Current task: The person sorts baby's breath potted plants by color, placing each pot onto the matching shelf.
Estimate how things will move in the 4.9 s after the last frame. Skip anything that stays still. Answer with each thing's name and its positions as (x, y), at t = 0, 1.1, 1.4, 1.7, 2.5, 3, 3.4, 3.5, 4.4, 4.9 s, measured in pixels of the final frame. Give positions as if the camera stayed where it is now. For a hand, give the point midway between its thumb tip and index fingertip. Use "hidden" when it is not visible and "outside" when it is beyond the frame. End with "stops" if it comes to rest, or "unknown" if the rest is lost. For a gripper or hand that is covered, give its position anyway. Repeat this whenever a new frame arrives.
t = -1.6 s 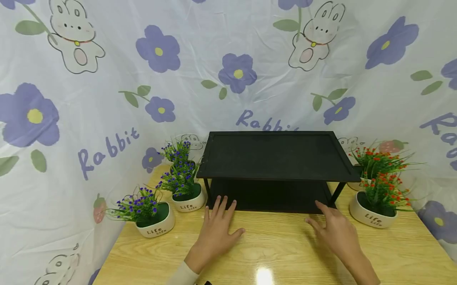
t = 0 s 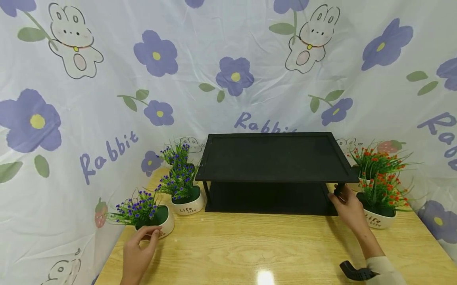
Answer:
white pot of purple flowers: (152, 219) (152, 219) (152, 219) (152, 217) (153, 217) (151, 216) (145, 211) (144, 210) (134, 184) (144, 169)
left hand: (155, 227) (144, 217) (147, 218) (147, 218) (147, 217) (146, 216) (141, 214) (140, 213) (130, 190) (140, 175)

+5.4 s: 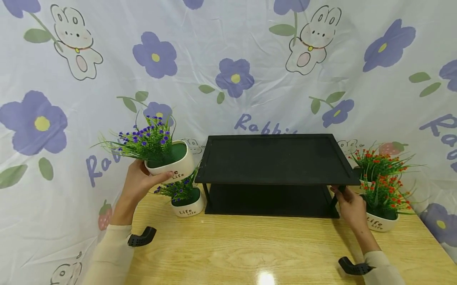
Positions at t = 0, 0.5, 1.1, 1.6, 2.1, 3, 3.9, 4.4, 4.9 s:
white pot of purple flowers: (166, 154) (188, 148) (216, 142) (237, 137) (258, 133) (292, 126) (309, 126) (316, 132) (317, 138)
left hand: (162, 161) (182, 151) (209, 146) (229, 143) (249, 136) (280, 129) (295, 128) (304, 132) (304, 138)

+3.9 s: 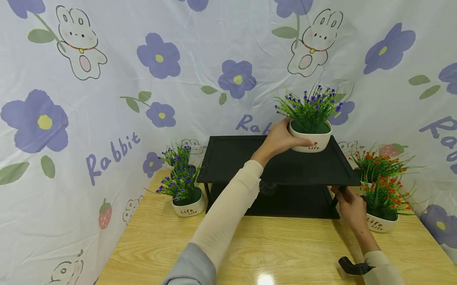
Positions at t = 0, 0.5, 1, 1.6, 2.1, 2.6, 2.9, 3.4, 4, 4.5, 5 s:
white pot of purple flowers: (311, 127) (317, 133) (318, 139) stops
left hand: (296, 129) (305, 133) (305, 139) (303, 141) (302, 141) (292, 141) (279, 142) (259, 140) (225, 140) (199, 144) (170, 151)

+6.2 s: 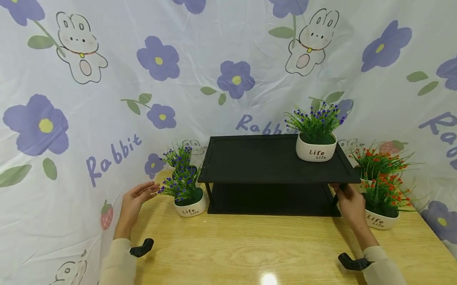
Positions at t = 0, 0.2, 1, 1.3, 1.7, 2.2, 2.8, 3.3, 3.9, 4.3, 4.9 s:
white pot of purple flowers: (189, 196) (189, 196) (189, 196) (190, 195) (191, 196) (192, 197) (191, 197) (189, 195) (181, 187) (178, 182) (177, 173)
left hand: (149, 185) (152, 188) (171, 202) (177, 201) (181, 199) (183, 201) (181, 200) (180, 200) (173, 194) (171, 188) (168, 179)

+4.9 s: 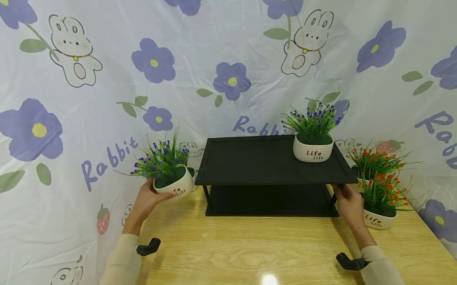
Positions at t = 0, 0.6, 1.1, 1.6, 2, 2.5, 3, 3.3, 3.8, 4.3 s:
white pot of purple flowers: (170, 177) (171, 167) (176, 158) (188, 146) (201, 141) (216, 136) (235, 133) (246, 132) (257, 132) (265, 136)
left hand: (165, 181) (166, 171) (171, 163) (182, 154) (193, 147) (208, 143) (227, 141) (237, 139) (248, 137) (256, 139)

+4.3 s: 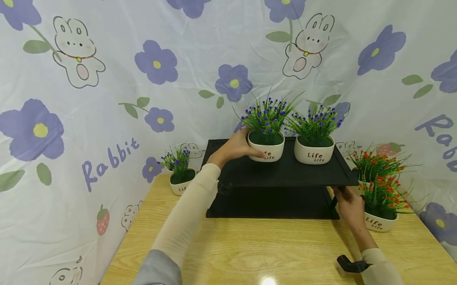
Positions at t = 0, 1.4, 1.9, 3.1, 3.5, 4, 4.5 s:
left hand: (257, 141) (260, 147) (254, 144) (221, 145) (200, 148) (178, 157) (166, 168)

